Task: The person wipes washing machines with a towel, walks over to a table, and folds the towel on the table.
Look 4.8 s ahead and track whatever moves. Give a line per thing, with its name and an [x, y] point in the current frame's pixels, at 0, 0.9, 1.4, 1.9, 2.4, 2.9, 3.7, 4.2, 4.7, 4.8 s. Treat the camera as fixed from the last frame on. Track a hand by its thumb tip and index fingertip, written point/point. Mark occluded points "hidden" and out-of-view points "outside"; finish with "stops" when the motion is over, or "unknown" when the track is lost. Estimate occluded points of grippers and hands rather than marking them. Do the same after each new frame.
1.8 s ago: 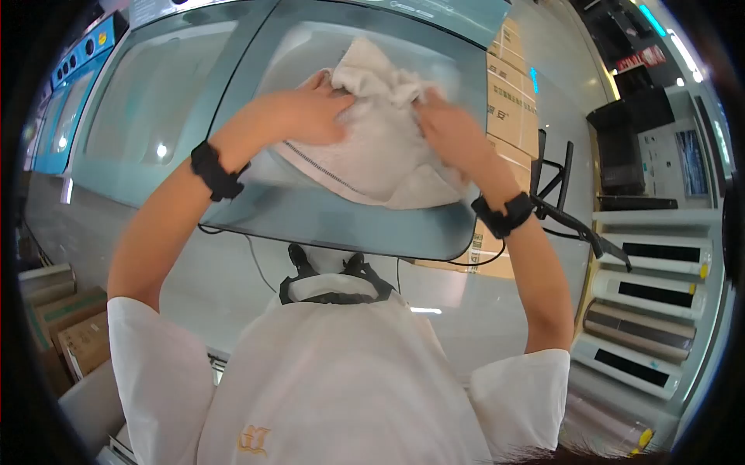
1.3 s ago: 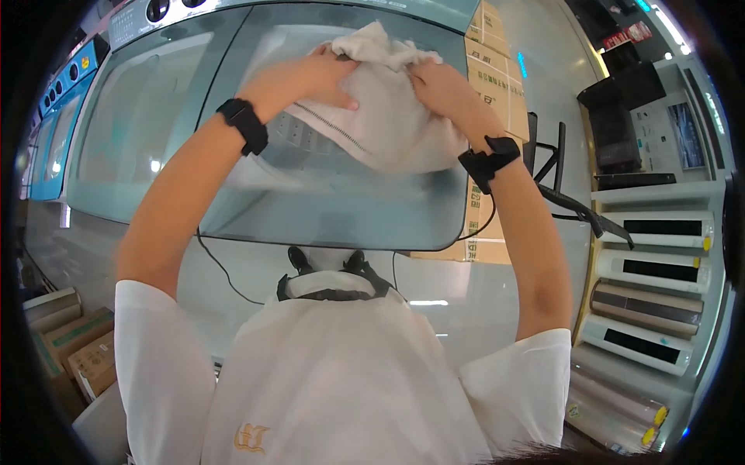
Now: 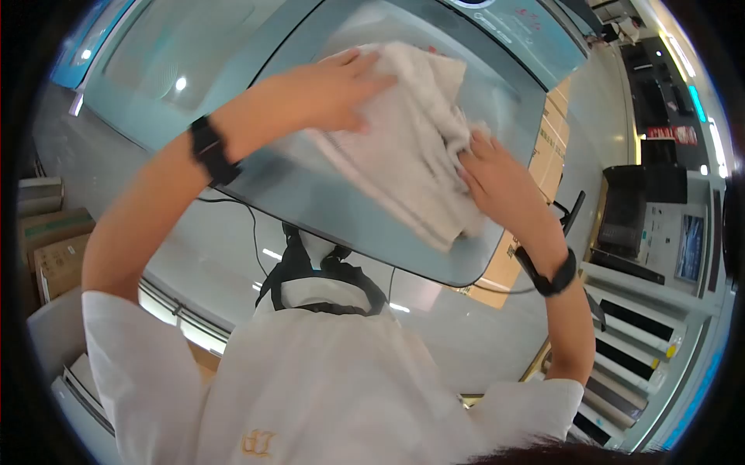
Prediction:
off-white towel: [407, 139] [264, 83] [126, 100] [91, 80] [70, 76] hidden hidden hidden hidden hidden
left hand: [358, 128]/[389, 80] [209, 110]/[229, 61] [115, 121]/[114, 88] [85, 91]/[88, 77] unknown
right hand: [466, 166]/[462, 156] [311, 55]/[309, 44] [141, 103]/[138, 98] [95, 73]/[95, 71] [77, 66]/[77, 65] unknown

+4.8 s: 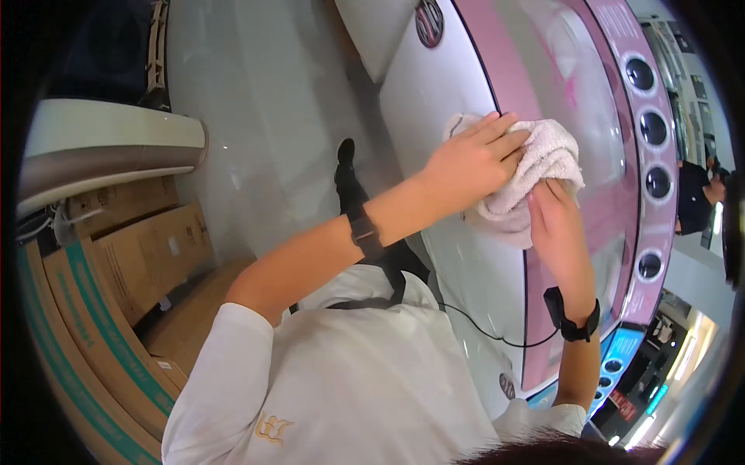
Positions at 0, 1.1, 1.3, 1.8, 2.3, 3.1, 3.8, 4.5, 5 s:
off-white towel: [524, 174] outside hidden hidden hidden hidden outside outside outside
left hand: [504, 169]/[522, 150] outside unknown
right hand: [533, 200]/[531, 189] outside outside unknown

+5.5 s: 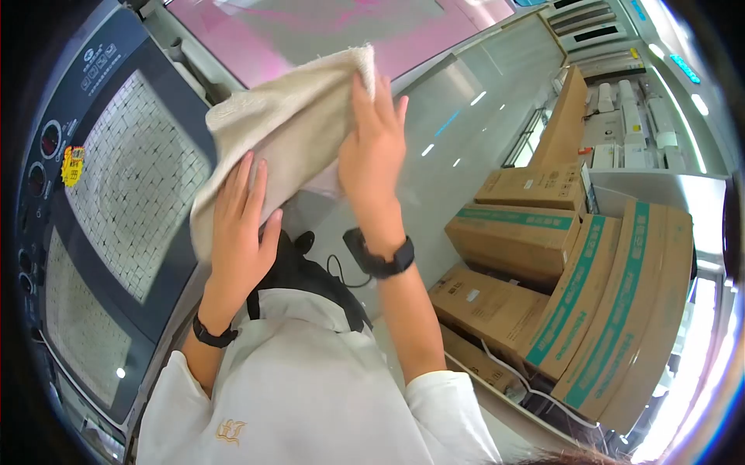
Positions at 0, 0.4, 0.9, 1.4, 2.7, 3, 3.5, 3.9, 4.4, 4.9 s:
off-white towel: [285, 134] [330, 78] [365, 26] [404, 15] [461, 11] [427, 16] [383, 23] [321, 18] [368, 45] [354, 31]
left hand: [272, 213]/[265, 161] [317, 167]/[313, 117] [372, 99]/[375, 49] [420, 82]/[430, 49] [473, 37]/[485, 22] [447, 53]/[457, 31] [385, 43]/[377, 20] [295, 10]/[280, 5] [403, 98]/[379, 62] [399, 79]/[383, 43]
right hand: [359, 122]/[356, 79] [387, 68]/[375, 42] [405, 23]/outside [445, 17]/outside [490, 29]/[484, 10] [468, 41]/[452, 20] [392, 15]/[366, 2] outside [428, 58]/[403, 42] [420, 46]/[397, 22]

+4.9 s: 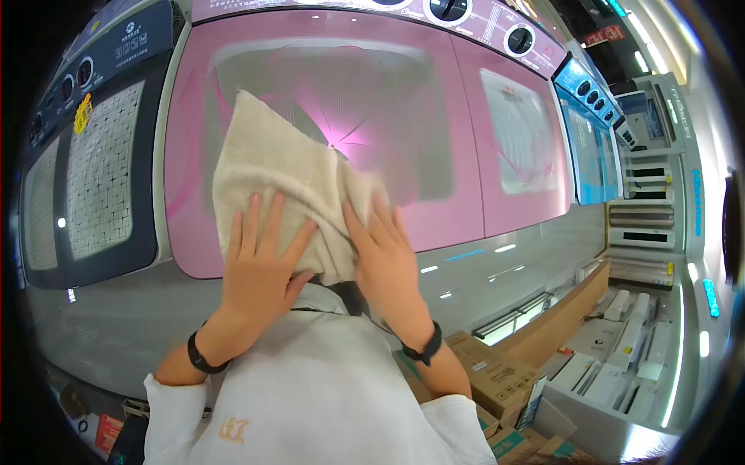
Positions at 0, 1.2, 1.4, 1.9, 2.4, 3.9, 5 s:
off-white towel: [291, 188] [392, 199] [406, 195] [503, 207] [537, 205] [580, 182] [582, 162]
left hand: [304, 271]/[309, 223] [356, 264]/[386, 222] [381, 259]/[401, 210] [487, 245]/[507, 213] [519, 240]/[535, 211] [580, 207]/[586, 184] [580, 164]/[579, 142]
right hand: [364, 241]/[351, 198] [458, 233]/[457, 201] [454, 227]/[457, 196] [519, 232]/[523, 214] [547, 223]/[551, 211] [588, 196]/[588, 182] [588, 162]/[586, 149]

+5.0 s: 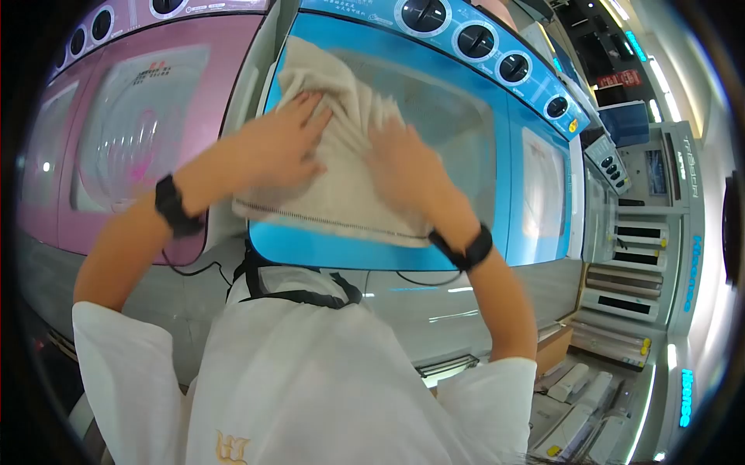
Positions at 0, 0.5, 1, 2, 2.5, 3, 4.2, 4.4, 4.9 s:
off-white towel: [340, 157] [365, 127] [372, 111] [355, 94] [355, 89] [367, 154] [436, 216] [449, 242] [498, 242]
left hand: [317, 160]/[325, 109] [345, 125]/[361, 79] [331, 93]/[347, 53] [314, 79]/[328, 50] [319, 81]/[343, 50] [316, 147]/[345, 122] [416, 231]/[423, 215] [415, 254]/[425, 240] [472, 236]/[476, 230]
right hand: [373, 160]/[374, 128] [396, 133]/[413, 112] [417, 134]/[434, 109] [393, 115]/[413, 99] [383, 109]/[389, 106] [413, 179]/[423, 153] [442, 236]/[457, 220] [462, 267]/[476, 252] [514, 254]/[527, 247]

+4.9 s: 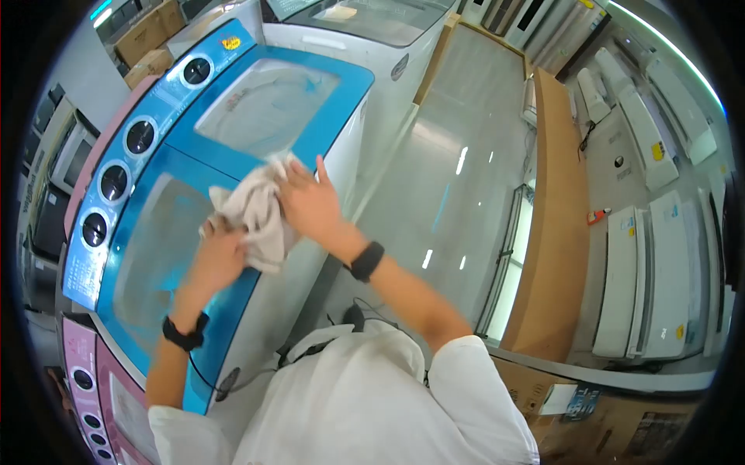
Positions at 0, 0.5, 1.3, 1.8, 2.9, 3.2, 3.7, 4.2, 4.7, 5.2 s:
off-white towel: [258, 213] [279, 153] [299, 94] [303, 86] [226, 109] [212, 154] [265, 175] [287, 142] [298, 139] [313, 123]
left hand: [241, 245]/[244, 234] [242, 163]/[249, 151] [275, 96]/[276, 90] [290, 87]/[292, 74] [190, 144]/[192, 118] [191, 181]/[188, 157] [289, 207]/[265, 183] [321, 163]/[286, 143] [335, 162]/[305, 139] [338, 150]/[325, 128]
right hand: [279, 193]/[276, 171] [307, 134]/[309, 123] [315, 89]/[316, 85] [325, 80]/[320, 79] [247, 87]/[238, 90] [232, 137]/[220, 145] [293, 151]/[272, 155] [332, 128]/[320, 123] [335, 123]/[322, 114] [337, 102]/[329, 97]

